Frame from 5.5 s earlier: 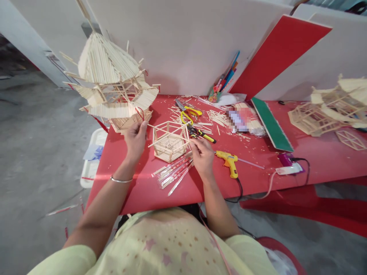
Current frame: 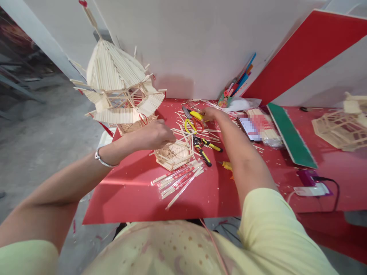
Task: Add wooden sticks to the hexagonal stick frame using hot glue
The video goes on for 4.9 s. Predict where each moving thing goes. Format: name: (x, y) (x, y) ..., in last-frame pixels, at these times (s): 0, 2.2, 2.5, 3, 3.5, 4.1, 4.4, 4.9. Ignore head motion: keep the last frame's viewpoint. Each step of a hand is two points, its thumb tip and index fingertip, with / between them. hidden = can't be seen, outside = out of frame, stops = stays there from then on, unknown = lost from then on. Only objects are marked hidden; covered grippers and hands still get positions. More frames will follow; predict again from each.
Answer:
long wooden stick: (180, 142) (180, 137) (182, 139) (177, 142) (176, 142) (169, 139) (171, 141) (174, 143)
red pencil: hidden hidden (249, 63) (184, 140) stops
left hand: (170, 139)/(165, 145) (168, 137)/(167, 146) (169, 139)/(166, 146) (172, 141)/(166, 143) (168, 140)/(173, 141) (153, 135)/(154, 137) (156, 129)/(156, 134) (157, 131)/(153, 136)

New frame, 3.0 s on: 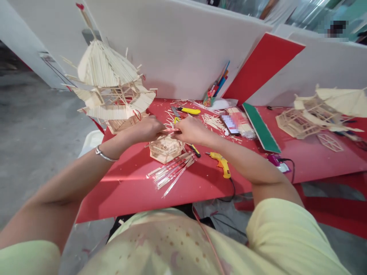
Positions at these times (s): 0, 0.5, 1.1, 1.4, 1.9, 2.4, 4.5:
long wooden stick: (170, 134) (169, 133) (162, 132) (164, 134) (167, 136) (166, 135) hidden
left hand: (165, 134)/(160, 136) (162, 132)/(166, 132) (147, 128)/(148, 131) (150, 123)/(149, 128) stops

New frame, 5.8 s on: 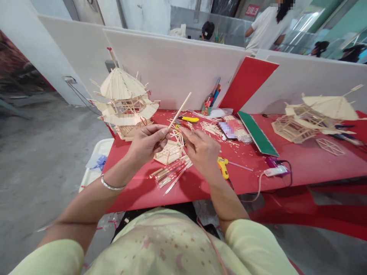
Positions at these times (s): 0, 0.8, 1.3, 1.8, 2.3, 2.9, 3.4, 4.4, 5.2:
yellow utility knife: (189, 119) (189, 119) (184, 115) (200, 108) (179, 150) (180, 148) (180, 149) (181, 150) (187, 151)
long wooden stick: (177, 115) (181, 132) (171, 119) (170, 122) (175, 131) (178, 132) (177, 133) (178, 134) (165, 132)
red pencil: (182, 131) (201, 132) hidden hidden hidden hidden hidden hidden hidden
left hand: (172, 130)/(170, 131) (178, 143)/(177, 146) (169, 126)/(169, 129) (170, 131)/(170, 132) (170, 146)/(171, 151) (173, 148)/(171, 155) (173, 149)/(169, 158) (174, 149)/(171, 158) (175, 147)/(172, 147)
right hand: (186, 138)/(179, 127) (199, 131)/(199, 133) (187, 119)/(187, 116) (201, 116)/(196, 111) (186, 158)/(184, 145) (186, 158)/(185, 144) (186, 159)/(186, 144) (187, 159)/(186, 146) (173, 159)/(177, 160)

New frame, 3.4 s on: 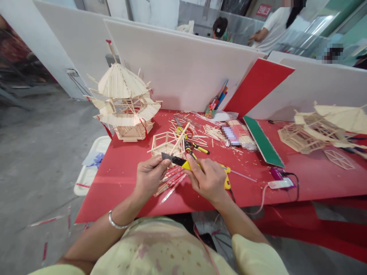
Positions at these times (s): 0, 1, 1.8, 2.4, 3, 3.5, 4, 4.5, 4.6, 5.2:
yellow utility knife: (180, 161) (183, 161) (190, 163) (214, 162) (190, 166) (185, 162) (182, 162) (184, 164) (185, 164) (203, 166)
long wooden stick: (178, 141) (178, 143) (164, 139) (184, 170) (182, 147) (181, 146) (178, 146) (179, 147) (180, 148) (173, 149)
left hand: (172, 160)/(167, 169) (174, 159)/(169, 168) (175, 157)/(172, 155) (179, 177)/(181, 174) (177, 163)/(176, 166) (176, 163)/(175, 166) (173, 162)/(171, 169) (175, 164)/(169, 173) (175, 164)/(171, 171) (176, 161)/(174, 159)
right hand: (186, 170)/(188, 155) (187, 170)/(187, 155) (171, 170)/(176, 170) (196, 162)/(197, 160) (187, 172)/(187, 160) (185, 171)/(186, 159) (183, 171)/(185, 159) (182, 174)/(185, 160) (183, 175)/(186, 160) (183, 176)/(183, 170)

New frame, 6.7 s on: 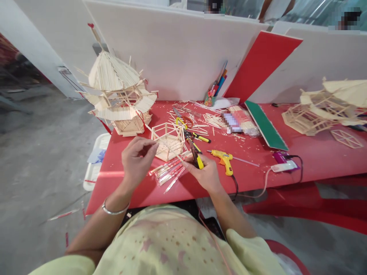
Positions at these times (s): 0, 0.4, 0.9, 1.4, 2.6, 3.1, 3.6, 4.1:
yellow utility knife: (197, 157) (202, 151) (180, 157) (181, 156) (178, 156) (177, 156) (198, 149) (199, 152)
long wooden stick: (171, 150) (176, 155) (175, 135) (176, 135) (173, 137) (172, 136) (175, 139) (155, 148)
left hand: (157, 146)/(157, 145) (166, 156)/(171, 157) (168, 151)/(170, 154) (171, 155)/(172, 155) (169, 153)/(165, 163) (168, 153)/(164, 163) (173, 156)/(174, 152) (169, 155)/(168, 152)
right hand: (183, 164)/(185, 162) (193, 153)/(195, 150) (182, 163)/(182, 152) (184, 162)/(184, 150) (180, 164)/(182, 150) (180, 164)/(182, 150) (193, 156)/(195, 145) (185, 160)/(186, 162)

